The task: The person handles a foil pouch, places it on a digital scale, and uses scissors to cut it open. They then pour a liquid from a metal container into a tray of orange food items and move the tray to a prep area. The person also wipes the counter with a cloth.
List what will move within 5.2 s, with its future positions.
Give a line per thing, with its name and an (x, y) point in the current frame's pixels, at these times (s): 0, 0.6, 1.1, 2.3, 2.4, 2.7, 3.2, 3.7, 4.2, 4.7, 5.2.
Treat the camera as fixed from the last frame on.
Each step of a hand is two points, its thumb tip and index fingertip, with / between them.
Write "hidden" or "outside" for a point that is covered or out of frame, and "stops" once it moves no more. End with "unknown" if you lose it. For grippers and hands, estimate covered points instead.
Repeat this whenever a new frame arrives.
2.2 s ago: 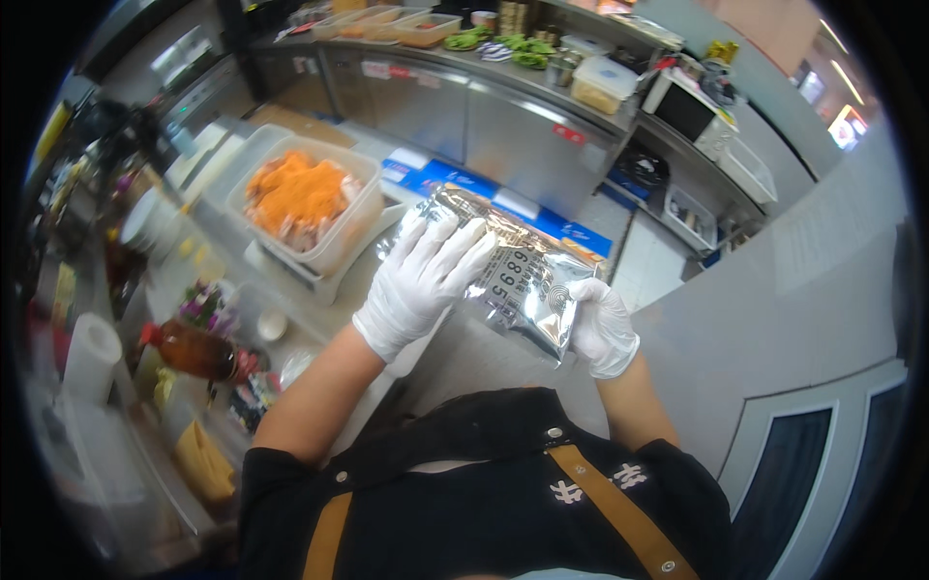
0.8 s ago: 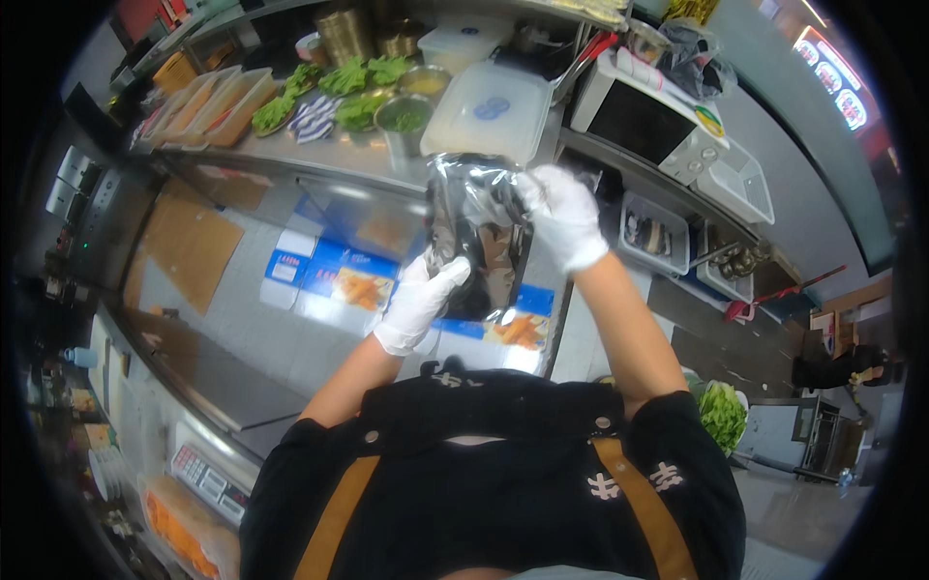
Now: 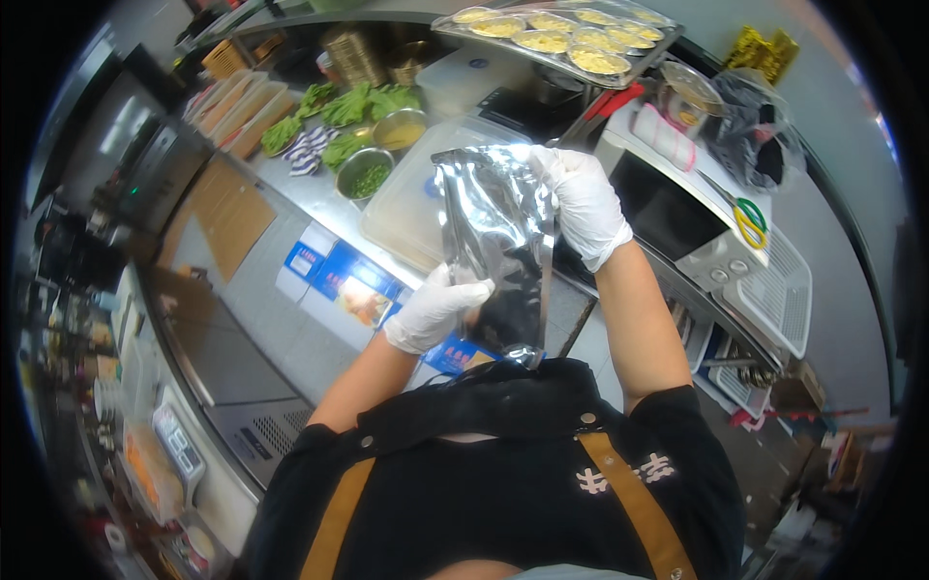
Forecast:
silver foil pouch: (498, 246) (448, 240) (429, 238) (278, 315) (273, 316) (307, 289) (266, 319) (207, 377) (196, 383) (167, 335) (168, 327)
yellow and green handled scissors: (740, 213) (740, 213) (740, 213) (740, 213) (740, 213) (743, 216) (541, 228) (260, 271) (197, 351) (183, 344) (183, 329)
left hand: (485, 287)/(490, 279) (468, 270)/(459, 240) (453, 285)/(447, 268) (287, 329)/(305, 315) (291, 328)/(308, 317) (320, 307)/(317, 289) (279, 334)/(262, 319) (220, 391)/(222, 386) (210, 395)/(211, 395) (179, 340)/(178, 340) (179, 326)/(179, 328)
right hand: (534, 154)/(535, 189) (462, 202)/(483, 211) (469, 171)/(475, 185) (741, 203)/(734, 203) (744, 199)/(732, 203) (753, 228)/(754, 203) (539, 232)/(541, 181) (261, 284)/(256, 264) (210, 343)/(193, 341) (196, 329)/(171, 340) (195, 305)/(172, 322)

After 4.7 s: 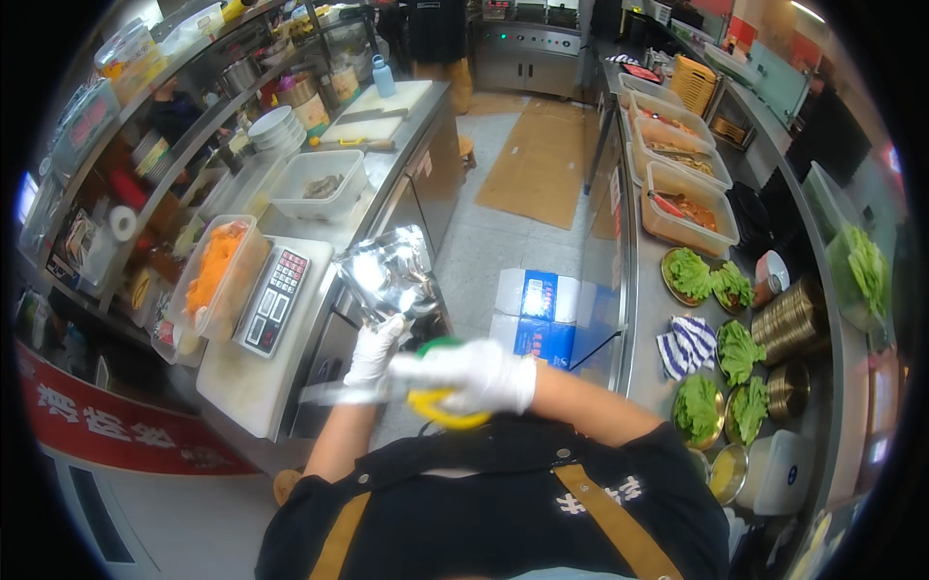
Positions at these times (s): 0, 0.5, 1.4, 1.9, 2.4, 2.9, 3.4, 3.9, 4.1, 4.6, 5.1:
silver foil pouch: (395, 286) (406, 268) (432, 267) (447, 292) (416, 290) (386, 286) (321, 310) (348, 344) (387, 377) (458, 499) (392, 518)
yellow and green handled scissors: (406, 389) (426, 376) (546, 200) (477, 237) (458, 248) (415, 219) (333, 245) (392, 299) (441, 345) (453, 449) (385, 504)
left hand: (401, 321)/(399, 305) (418, 294)/(414, 287) (433, 290)/(427, 287) (458, 310)/(455, 303) (425, 305)/(426, 303) (391, 323)/(391, 320) (329, 336)/(333, 328) (349, 366)/(353, 356) (383, 403)/(391, 389) (446, 485)/(456, 475) (401, 507)/(409, 501)
right hand: (437, 387)/(399, 361) (468, 359)/(424, 333) (535, 218)/(539, 189) (462, 249)/(456, 226) (439, 264)/(420, 233) (403, 241)/(392, 211) (316, 269)/(315, 237) (370, 332)/(372, 291) (431, 355)/(428, 318) (455, 468)/(462, 435) (404, 512)/(395, 485)

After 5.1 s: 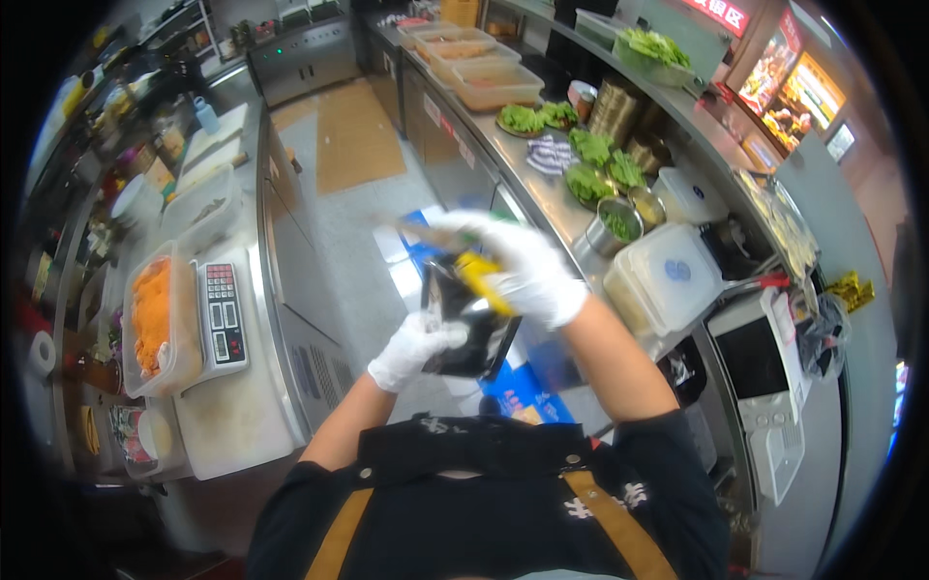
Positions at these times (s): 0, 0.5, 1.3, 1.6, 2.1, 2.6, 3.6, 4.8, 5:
silver foil pouch: (469, 319) (518, 328) (567, 319) (524, 325) (473, 338) (456, 329) (458, 351) (688, 390) (701, 379)
yellow and green handled scissors: (462, 258) (601, 288) (636, 350) (613, 383) (542, 389) (546, 351) (509, 325) (734, 387) (752, 377)
left hand: (463, 331)/(463, 325) (503, 343)/(503, 325) (556, 339)/(549, 332) (513, 337)/(504, 335) (470, 338)/(469, 329) (436, 343)/(433, 336) (456, 357)/(455, 353) (671, 394)/(667, 394) (688, 385)/(682, 385)
right hand: (478, 264)/(458, 222) (569, 305)/(582, 260) (629, 345)/(631, 318) (623, 383)/(619, 347) (560, 385)/(551, 352) (537, 359)/(535, 322) (508, 327)/(509, 297) (723, 391)/(732, 369) (736, 375)/(741, 355)

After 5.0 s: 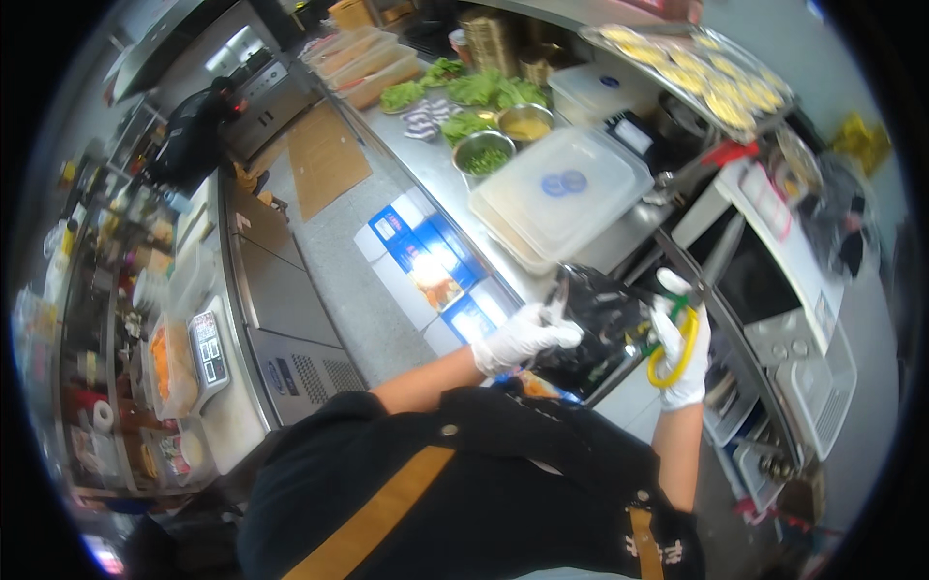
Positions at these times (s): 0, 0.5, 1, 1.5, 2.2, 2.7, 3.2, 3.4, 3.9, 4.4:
silver foil pouch: (595, 326) (608, 289) (594, 285) (602, 265) (581, 253) (645, 311) (649, 310) (650, 317) (656, 329) (652, 333)
yellow and green handled scissors: (690, 312) (672, 270) (678, 272) (698, 227) (676, 197) (694, 286) (703, 366) (700, 343) (699, 346) (690, 343)
left hand: (576, 337)/(577, 336) (592, 302)/(595, 293) (601, 290)/(601, 280) (588, 277)/(592, 267) (581, 305)/(589, 277) (640, 326)/(639, 298) (643, 316)/(643, 308) (644, 319)/(645, 311) (650, 331)/(651, 320) (648, 336)/(648, 333)
right hand: (654, 313)/(665, 280) (659, 274)/(658, 233) (671, 245)/(649, 235) (682, 210)/(664, 185) (622, 190)/(620, 159) (678, 292)/(674, 246) (688, 378)/(698, 350) (684, 360)/(693, 331) (688, 359)/(694, 337) (679, 349)/(684, 336)

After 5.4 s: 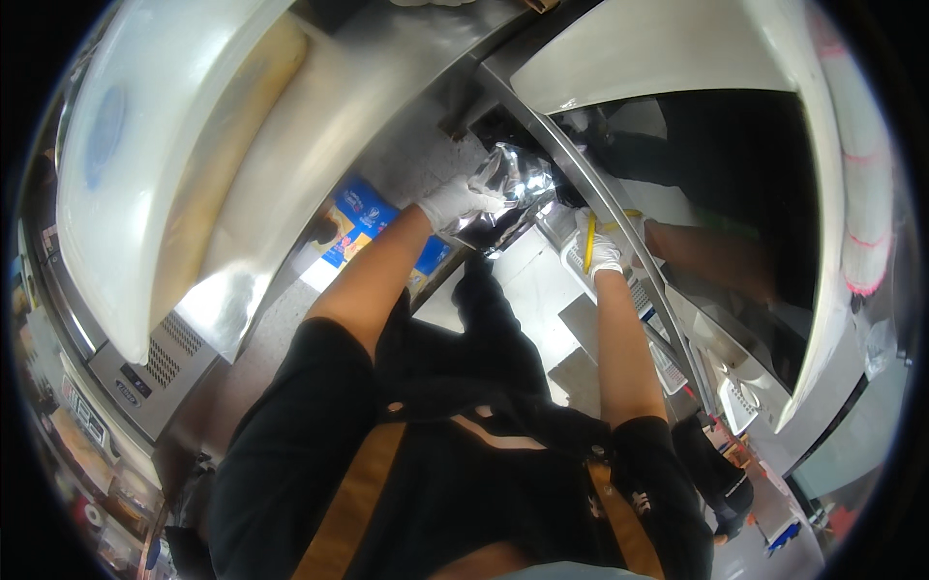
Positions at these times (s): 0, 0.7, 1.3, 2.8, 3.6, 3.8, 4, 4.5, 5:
silver foil pouch: (508, 196) (291, 414) (143, 455) (29, 323) hidden hidden hidden hidden hidden
yellow and green handled scissors: (589, 236) (500, 312) (148, 395) hidden hidden hidden hidden hidden hidden
left hand: (499, 207)/(499, 201) (293, 437)/(279, 379) (150, 467)/(134, 445) (30, 327)/(29, 325) unknown
right hand: (574, 222)/(580, 216) (493, 312)/(488, 284) (169, 387)/(159, 355) (67, 129)/(75, 110) (70, 137)/(76, 132) (72, 127)/(78, 121) (86, 98)/(92, 92) (97, 87)/(105, 81) (106, 70)/(110, 69)

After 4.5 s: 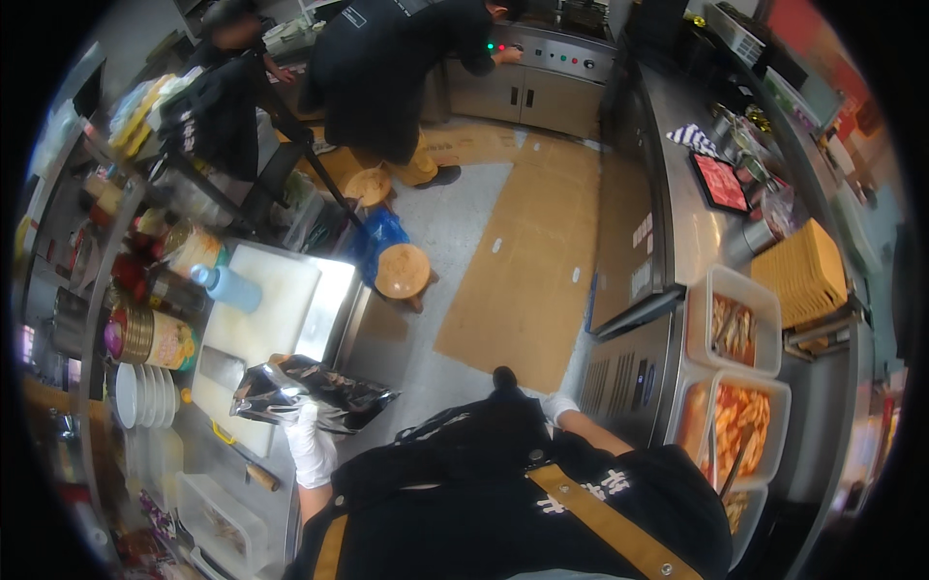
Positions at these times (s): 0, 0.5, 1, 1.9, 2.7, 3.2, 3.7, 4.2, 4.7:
silver foil pouch: (312, 394) (349, 338) (349, 334) (288, 577) outside hidden hidden (147, 579) (144, 567)
left hand: (310, 406)/(301, 388) (343, 347)/(328, 337) (345, 342)/(332, 333) outside/(295, 579) unknown
right hand: (542, 405)/(547, 406) (557, 360)/(557, 358) (569, 361)/(569, 362) (341, 481)/(341, 483) outside/(159, 578) unknown

